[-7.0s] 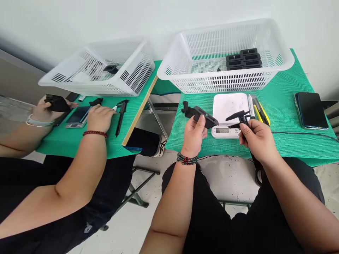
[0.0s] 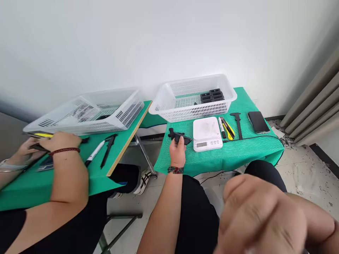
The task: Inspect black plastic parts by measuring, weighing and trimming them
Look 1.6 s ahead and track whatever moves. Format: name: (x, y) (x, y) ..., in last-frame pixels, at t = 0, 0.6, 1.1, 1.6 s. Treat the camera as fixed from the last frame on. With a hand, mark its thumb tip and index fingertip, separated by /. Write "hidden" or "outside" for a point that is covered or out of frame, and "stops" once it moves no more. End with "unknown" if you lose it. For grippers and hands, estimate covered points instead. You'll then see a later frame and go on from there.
black rectangular plastic part: (180, 138) (178, 135) (225, 179) (225, 186)
left hand: (182, 136)/(183, 142) (184, 136)/(181, 135) (228, 180)/(229, 166) (228, 183)/(227, 168)
right hand: (250, 251)/outside (243, 141)/(241, 152) (224, 190)/(224, 169) (218, 192)/(222, 168)

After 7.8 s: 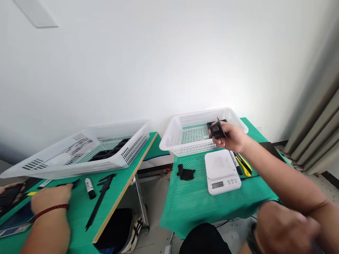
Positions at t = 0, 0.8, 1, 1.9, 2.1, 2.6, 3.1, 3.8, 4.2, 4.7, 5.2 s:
black rectangular plastic part: (217, 130) (231, 165) (228, 163) (223, 164) (221, 167) (222, 161) (223, 170) (221, 159) stops
right hand: (218, 134)/(214, 127) (236, 166)/(228, 159) (237, 160)/(228, 156) (232, 154)/(218, 154) (231, 164)/(219, 154) (224, 164)/(227, 152) (223, 167)/(221, 158) (225, 157)/(224, 151) (235, 154)/(233, 150) (242, 156)/(240, 154) (242, 156)/(241, 154)

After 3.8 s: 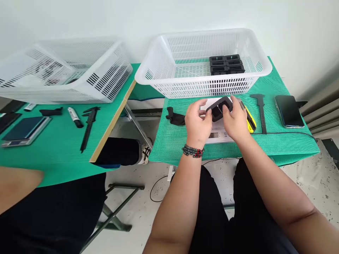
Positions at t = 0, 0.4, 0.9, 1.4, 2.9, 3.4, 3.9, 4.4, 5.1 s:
black rectangular plastic part: (219, 108) (218, 111) (218, 111) (218, 111) (206, 114) (230, 216) (220, 238) (195, 98) (207, 108)
yellow and black utility knife: (249, 118) (249, 118) (249, 118) (249, 118) (249, 118) (249, 118) (249, 118) (249, 118) (251, 109)
left hand: (208, 112)/(208, 102) (201, 107)/(199, 101) (198, 110)/(196, 103) (204, 117)/(208, 106) (208, 120)/(205, 127) (216, 230)/(221, 206) outside/(225, 230) (196, 116)/(201, 102) (204, 116)/(207, 108)
right hand: (224, 106)/(224, 99) (239, 105)/(237, 100) (248, 110)/(246, 106) (247, 110)/(246, 107) (263, 115)/(264, 104) (268, 170)/(261, 164) (249, 223)/(244, 210) (250, 106)/(251, 105) (245, 113)/(247, 117)

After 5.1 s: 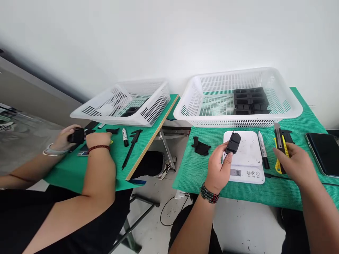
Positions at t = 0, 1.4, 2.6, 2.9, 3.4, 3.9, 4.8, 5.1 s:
black rectangular plastic part: (233, 143) (243, 165) (235, 168) (245, 179) (233, 173) (230, 173) (246, 161) (250, 155)
yellow and black utility knife: (280, 147) (261, 167) (321, 145) (318, 140) outside outside (254, 177) (255, 169)
left hand: (231, 153)/(233, 144) (245, 174)/(241, 179) (233, 168)/(229, 177) (244, 179)/(238, 182) (230, 169)/(226, 168) (228, 169)/(225, 167) (244, 167)/(240, 159) (252, 164)/(246, 154)
right hand: (272, 150)/(275, 153) (258, 175)/(252, 169) (309, 148)/(322, 158) (308, 146)/(325, 150) (321, 144)/(336, 151) (324, 166)/outside (254, 179)/(264, 179) (247, 180)/(263, 176)

